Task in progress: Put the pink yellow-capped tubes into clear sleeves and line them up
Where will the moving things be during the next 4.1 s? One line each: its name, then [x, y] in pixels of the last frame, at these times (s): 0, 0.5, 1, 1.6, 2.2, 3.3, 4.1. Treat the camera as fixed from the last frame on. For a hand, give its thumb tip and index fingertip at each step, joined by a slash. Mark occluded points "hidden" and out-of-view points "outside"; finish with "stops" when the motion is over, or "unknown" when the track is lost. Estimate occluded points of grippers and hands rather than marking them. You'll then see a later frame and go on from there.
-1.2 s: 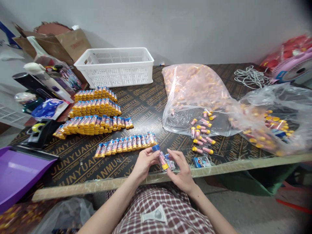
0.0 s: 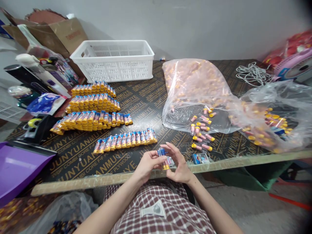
pink tube with yellow cap: [197, 148] [197, 148] [197, 147] [182, 145] [180, 145] [161, 151] [169, 161]
clear sleeve with blue top: hidden hidden hidden [158, 154] [157, 147] [153, 142] [167, 155]
left hand: [168, 158]/[167, 156] [151, 132]/[142, 125] [160, 152]/[157, 151] [157, 153]/[158, 155] [160, 150]/[156, 145] [157, 141]/[153, 140] [170, 156]/[170, 159]
right hand: [167, 169]/[167, 144] [175, 153]/[180, 136] [193, 146]/[194, 144] [183, 145]/[184, 140] [184, 151]/[183, 145] [170, 158]/[164, 154] [171, 168]/[171, 145]

